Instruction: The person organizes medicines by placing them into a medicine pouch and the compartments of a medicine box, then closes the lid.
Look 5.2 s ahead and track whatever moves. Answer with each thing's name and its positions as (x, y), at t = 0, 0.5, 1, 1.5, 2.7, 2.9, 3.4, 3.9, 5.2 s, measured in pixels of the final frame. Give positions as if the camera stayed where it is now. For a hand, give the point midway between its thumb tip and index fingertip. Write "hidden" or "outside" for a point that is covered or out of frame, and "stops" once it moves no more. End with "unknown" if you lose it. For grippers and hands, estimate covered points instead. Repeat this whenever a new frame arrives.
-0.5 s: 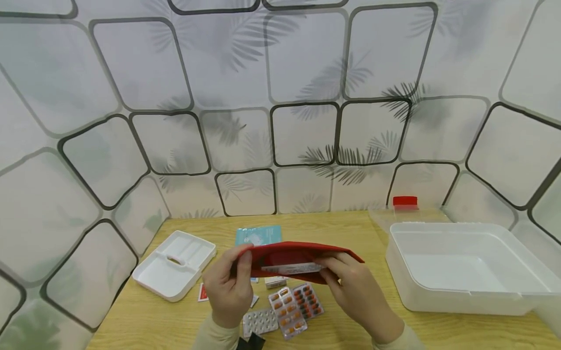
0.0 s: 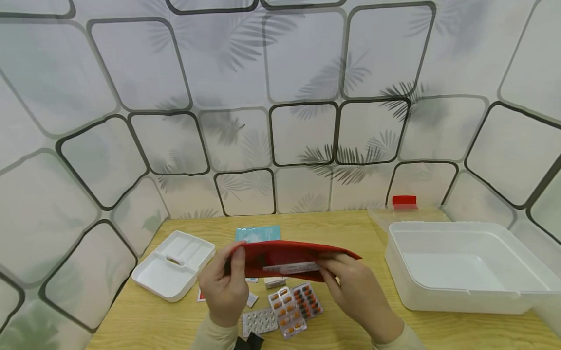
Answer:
red medicine pouch: (292, 257) (277, 253) (245, 244) (230, 236) (235, 240) (235, 240) (235, 239) (235, 238) (255, 250)
white medicine carton with barcode: (294, 267) (286, 264) (269, 250) (257, 235) (260, 239) (260, 239) (260, 238) (260, 237) (269, 262)
blister pack of red and dark capsules: (307, 300) (307, 300) (307, 300) (307, 300) (303, 301) (302, 301) (304, 300) (305, 301) (338, 225)
left hand: (244, 244) (223, 235) (197, 231) (180, 230) (184, 232) (184, 231) (184, 231) (184, 230) (206, 231)
right hand: (317, 267) (317, 265) (339, 247) (339, 263) (306, 285) (305, 285) (308, 285) (311, 282) (358, 225)

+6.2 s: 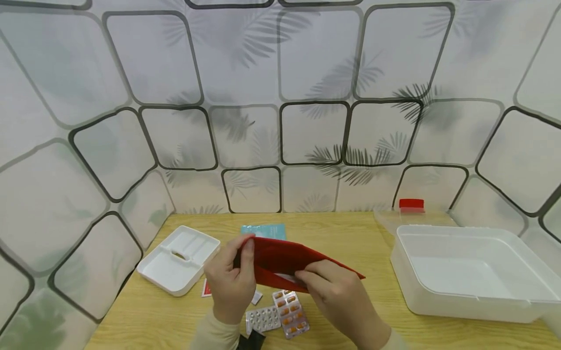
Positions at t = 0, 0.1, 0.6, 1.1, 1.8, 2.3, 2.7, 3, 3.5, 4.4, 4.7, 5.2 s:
red medicine pouch: (289, 262) (291, 263) (294, 265) (295, 264) (281, 252) (286, 249) (308, 252) (309, 257) (314, 260) (332, 256) (339, 254) (342, 252)
white medicine carton with barcode: (288, 278) (287, 278) hidden hidden (298, 268) (304, 265) (317, 274) (321, 277) (322, 277) (337, 269) (342, 266) (346, 264)
blister pack of red and dark capsules: hidden hidden hidden hidden (290, 260) (296, 257) (312, 263) (314, 267) (317, 267) hidden hidden hidden
left hand: (253, 237) (255, 238) (260, 242) (260, 242) (230, 232) (232, 232) (259, 244) (259, 247) (268, 249) (240, 233) (231, 247) (233, 266)
right hand: (297, 276) (295, 279) (297, 279) (298, 278) (342, 243) (342, 246) (356, 235) (356, 233) (357, 234) (375, 225) (383, 224) (389, 223)

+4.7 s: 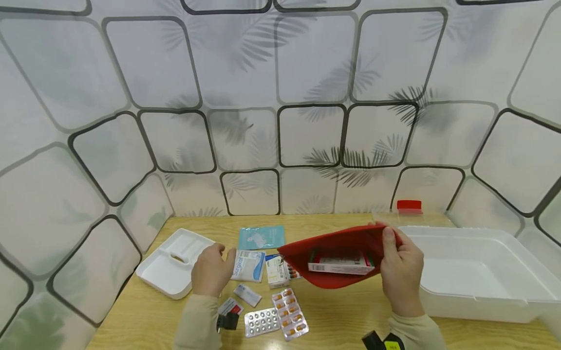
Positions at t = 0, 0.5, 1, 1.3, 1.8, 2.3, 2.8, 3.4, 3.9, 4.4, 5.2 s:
white medicine carton with barcode: (340, 267) (345, 265) (345, 265) (344, 266) (344, 266) (343, 271) (345, 272) (344, 272) (344, 271) (343, 272) (359, 272)
white and blue surgical dressing packet: (247, 265) (247, 265) (257, 261) (256, 260) (257, 261) (270, 269) (269, 267) (268, 258) (271, 235) hidden (372, 279)
left hand: (230, 249) (232, 268) (233, 274) (233, 276) (230, 259) (229, 264) (224, 266) (228, 257) (220, 242) (234, 245) (306, 279)

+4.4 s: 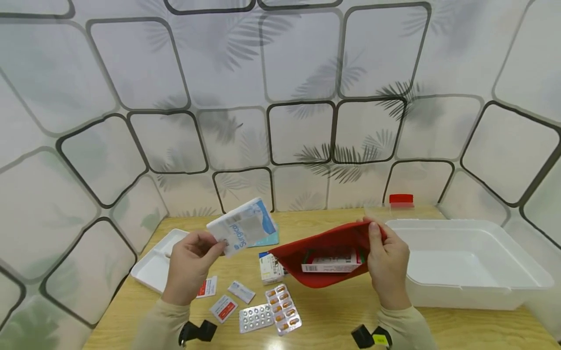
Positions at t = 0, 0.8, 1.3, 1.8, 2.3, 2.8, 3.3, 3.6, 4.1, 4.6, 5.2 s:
red medicine pouch: (326, 253) (324, 254) (325, 254) (324, 255) (323, 255) (323, 256) (332, 253) (334, 252) stops
white medicine carton with barcode: (331, 266) (347, 266) stops
white and blue surgical dressing packet: (242, 227) (324, 269) (327, 261) (332, 262) (322, 260) (322, 262) (322, 258) (324, 256) stops
left hand: (223, 243) (293, 275) (299, 270) (311, 267) (309, 272) (314, 272) (262, 246) (240, 235) (232, 243) stops
right hand: (367, 219) (363, 221) (365, 220) (363, 220) (362, 220) (362, 220) (374, 217) (378, 217) stops

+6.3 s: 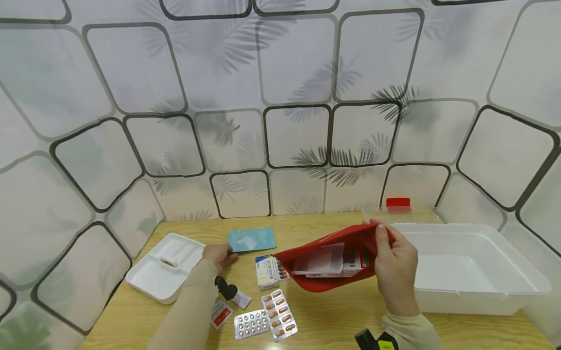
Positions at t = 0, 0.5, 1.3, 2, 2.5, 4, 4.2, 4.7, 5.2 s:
teal sachet: (252, 240) (253, 239) (249, 214) (276, 229) (325, 266) (341, 262) (342, 261) (339, 262) (329, 262)
left hand: (231, 250) (233, 245) (229, 226) (247, 243) (289, 265) (317, 273) (318, 270) (315, 272) (279, 255)

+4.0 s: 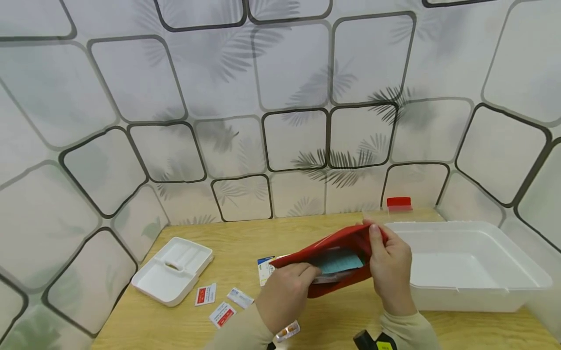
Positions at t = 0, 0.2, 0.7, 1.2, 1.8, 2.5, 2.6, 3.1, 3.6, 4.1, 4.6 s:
red medicine pouch: (328, 260) (326, 260) (326, 260) (325, 260) (321, 261) (305, 257) (302, 257) (271, 246) (217, 234) (216, 235) (222, 238)
white medicine carton with barcode: (331, 278) (331, 278) (331, 279) (325, 278) (321, 280) (318, 279) (316, 280) (289, 263) (239, 243) (235, 246) (241, 250)
teal sachet: (335, 262) (337, 261) (333, 262) (325, 262) (321, 265) (309, 266) (307, 267) (274, 255) (221, 240) (219, 242) (225, 244)
left hand: (314, 274) (316, 271) (312, 273) (277, 257) (282, 257) (267, 247) (264, 247) (229, 240) (173, 233) (169, 232) (179, 233)
right hand: (367, 221) (365, 222) (365, 222) (368, 221) (364, 222) (343, 228) (339, 229) (335, 230) (317, 243) (315, 250) (299, 254)

